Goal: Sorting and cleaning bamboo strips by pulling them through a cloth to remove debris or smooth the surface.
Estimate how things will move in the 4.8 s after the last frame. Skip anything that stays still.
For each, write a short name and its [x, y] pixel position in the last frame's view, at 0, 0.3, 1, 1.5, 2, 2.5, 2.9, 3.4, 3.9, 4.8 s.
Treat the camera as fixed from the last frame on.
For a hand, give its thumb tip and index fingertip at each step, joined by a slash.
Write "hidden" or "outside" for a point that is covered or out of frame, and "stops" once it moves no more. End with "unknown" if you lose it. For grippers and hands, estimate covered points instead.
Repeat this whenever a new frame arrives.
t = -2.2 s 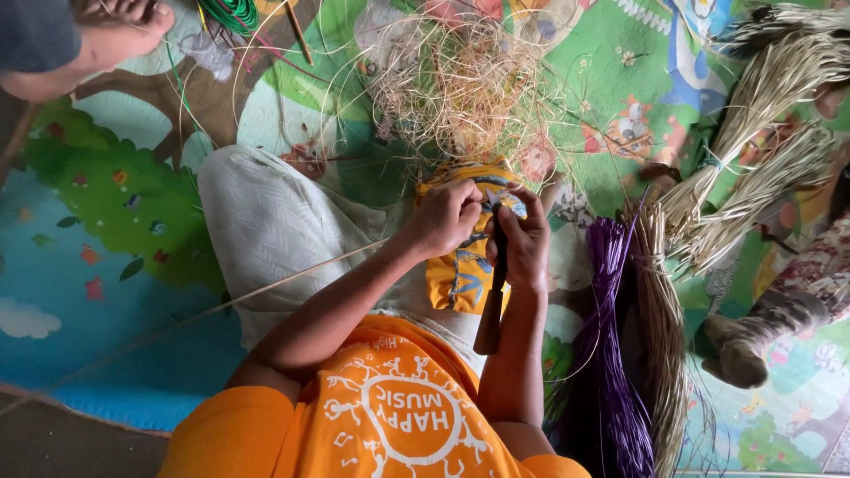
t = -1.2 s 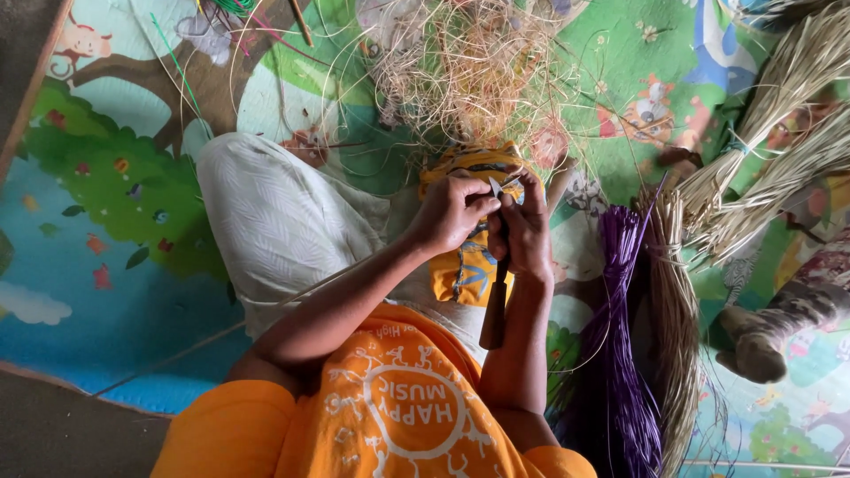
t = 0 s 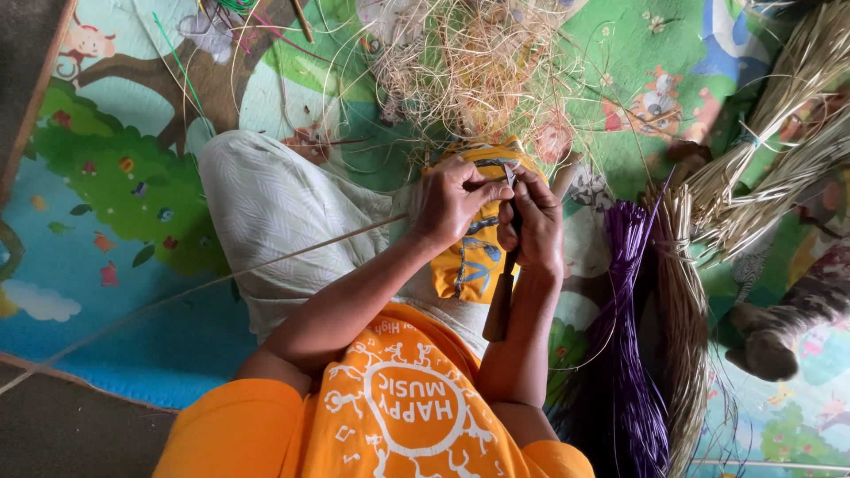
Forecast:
long thin bamboo strip: [279, 260] [279, 251] [273, 288] [274, 286] [277, 269] [263, 275] [266, 269] [271, 290] [387, 252] [427, 201]
knife with long dark handle: [507, 263] [509, 262] [497, 263] [504, 266] [513, 263] [536, 248] [520, 241] [490, 233] [605, 201] [476, 240]
left hand: [513, 192]/[481, 198] [510, 188]/[473, 197] [510, 202]/[494, 201] [514, 196]/[495, 194] [523, 198]/[479, 197] [512, 180]/[473, 181] [492, 173]/[477, 163] [488, 178]/[474, 193] [368, 256]/[368, 270] [420, 200]/[426, 216]
right hand: [524, 185]/[516, 165] [525, 182]/[516, 164] [507, 188]/[522, 159] [520, 189]/[526, 160] [529, 194]/[519, 166] [583, 175]/[577, 151] [537, 181]/[536, 176] [511, 171]/[507, 177] [661, 137]/[647, 145] [474, 180]/[471, 156]

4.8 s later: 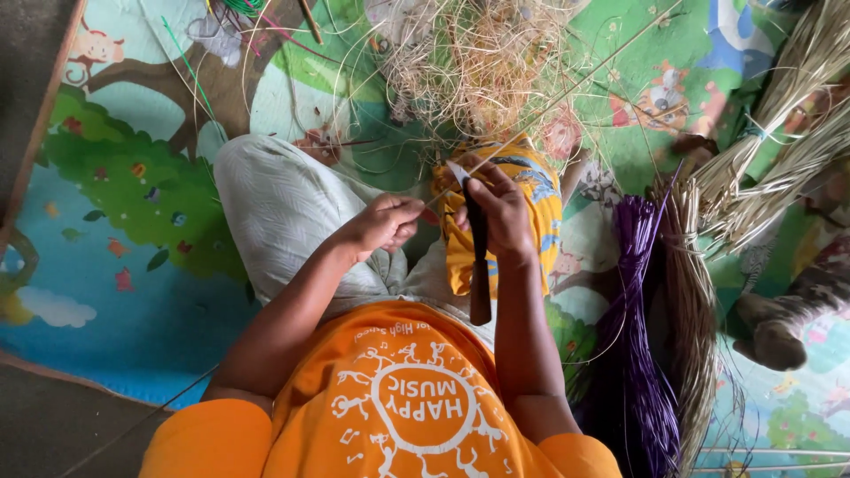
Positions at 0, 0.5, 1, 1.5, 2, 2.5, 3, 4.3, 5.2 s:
long thin bamboo strip: [428, 204] [419, 235] [420, 225] [424, 235] [420, 221] [5, 30] hidden [412, 215] [439, 190]
knife with long dark handle: [477, 242] [618, 191] [538, 230] [680, 203] [699, 176] [562, 190] [508, 219] [594, 174] [482, 230]
left hand: [421, 203]/[426, 219] [356, 264]/[372, 278] [399, 242]/[398, 255] [257, 283]/[257, 300] [213, 295]/[218, 299] [82, 57]/[89, 70] unknown
right hand: [474, 183]/[470, 159] [654, 117]/[680, 107] [550, 148]/[535, 150] [743, 148]/[746, 137] [780, 99]/[784, 93] [618, 119]/[608, 110] [536, 149]/[526, 147] [630, 106]/[629, 101] [468, 170]/[468, 159]

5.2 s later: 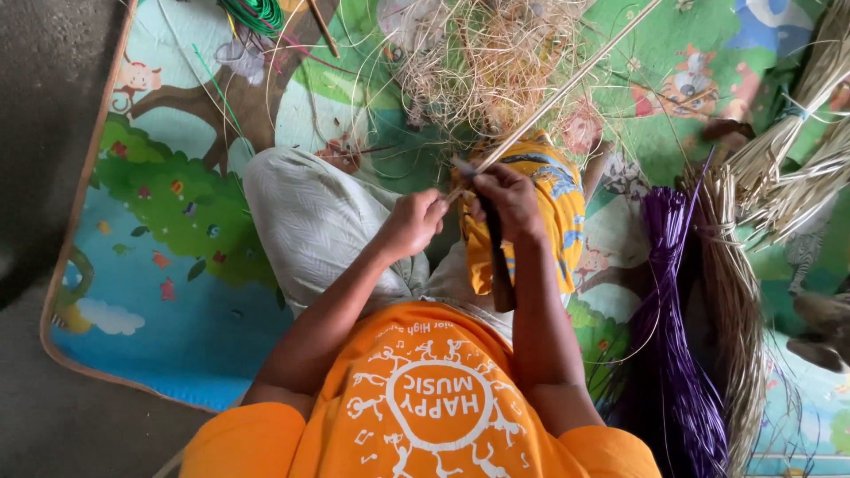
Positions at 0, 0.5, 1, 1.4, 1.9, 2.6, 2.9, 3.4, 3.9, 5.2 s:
long thin bamboo strip: [449, 198] [448, 203] [505, 181] [488, 200] [443, 237] [454, 227] [519, 173] [461, 219] [444, 232] [410, 252]
knife with long dark handle: [494, 235] [568, 200] [518, 247] [532, 237] [534, 235] [530, 230] [530, 242] [533, 233] [535, 230] [598, 200]
left hand: [440, 205]/[446, 214] [394, 244]/[389, 256] [491, 195]/[484, 204] [479, 211]/[478, 218] [405, 271]/[408, 272] [437, 247]/[441, 252] [496, 192]/[496, 201] [430, 249]/[433, 257] [330, 323]/[335, 336] [305, 319]/[319, 318]
right hand: [476, 176]/[476, 164] [567, 128]/[566, 118] [503, 192]/[503, 180] [520, 181]/[521, 174] [527, 175]/[532, 173] [526, 173]/[530, 172] [517, 186]/[519, 178] [524, 172]/[529, 170] [529, 172]/[533, 170] [610, 139]/[605, 132]

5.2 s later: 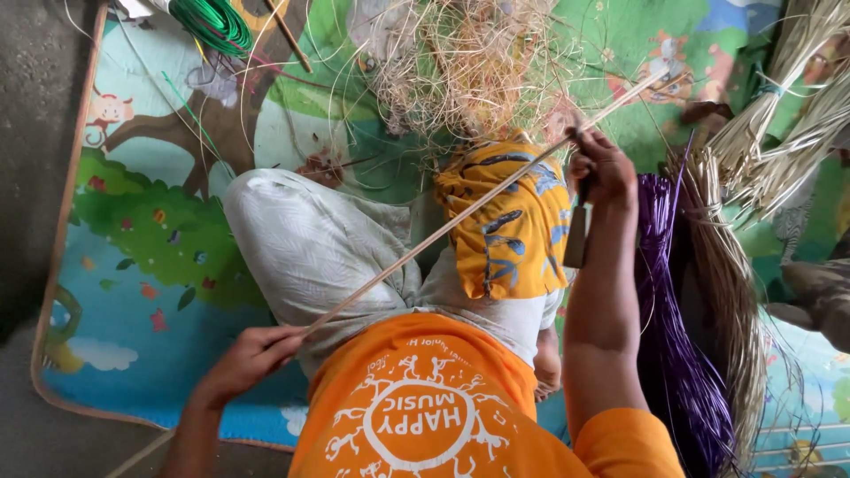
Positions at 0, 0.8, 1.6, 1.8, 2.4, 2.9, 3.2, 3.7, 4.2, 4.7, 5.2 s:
long thin bamboo strip: [396, 266] [355, 270] [416, 224] [406, 233] [361, 237] [403, 231] [415, 234] [416, 222] [397, 249] [378, 221] [385, 249]
knife with long dark handle: [582, 197] [570, 197] [510, 231] [524, 221] [606, 165] [508, 239] [490, 239] [474, 266] [545, 227] [533, 226] [557, 192]
left hand: [295, 343]/[310, 339] [413, 230]/[421, 226] [410, 232]/[418, 236] [398, 243]/[407, 246] [349, 255]/[358, 256] [399, 225]/[392, 234] [401, 237]/[396, 249] [421, 229]/[420, 230] [388, 261]/[396, 263] [381, 231]/[384, 231] [371, 262]/[371, 273]
right hand: [588, 134]/[582, 128] [576, 131]/[579, 127] [486, 176]/[485, 165] [503, 156]/[504, 146] [623, 89]/[624, 79] [515, 161]/[507, 155] [482, 174]/[482, 160] [445, 211]/[443, 192] [525, 159]/[523, 140] [532, 152]/[523, 149] [571, 117]/[568, 119]

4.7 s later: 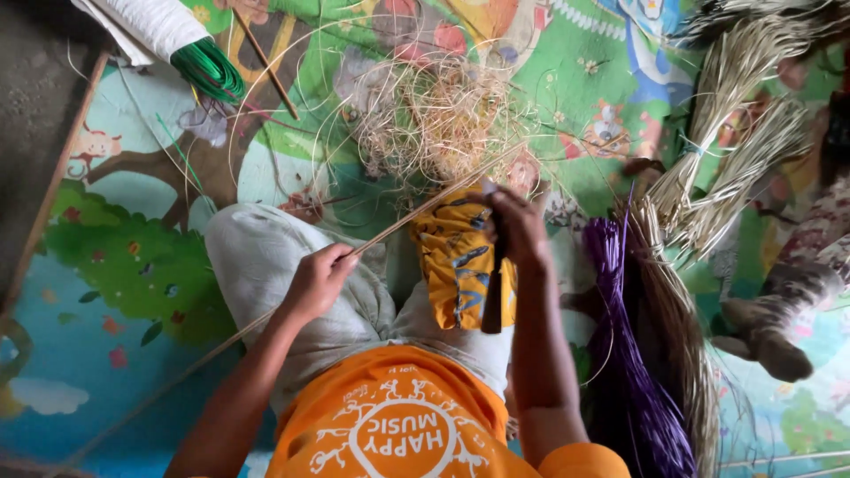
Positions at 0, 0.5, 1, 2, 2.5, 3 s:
long thin bamboo strip: [352, 254] [359, 281] [371, 256] [374, 262] [366, 268] [318, 291]
knife with long dark handle: [497, 259] [517, 229] [465, 263] [498, 231] [535, 214] [453, 253]
left hand: [355, 263]/[358, 264] [344, 293]/[343, 305] [365, 267]/[355, 284] [305, 323]/[312, 318] [217, 387]/[223, 376] [385, 249]/[382, 255]
right hand: [494, 193]/[486, 191] [526, 165]/[524, 166] [443, 206]/[444, 197] [487, 165]/[483, 168] [535, 152]/[532, 151] [441, 200]/[443, 196]

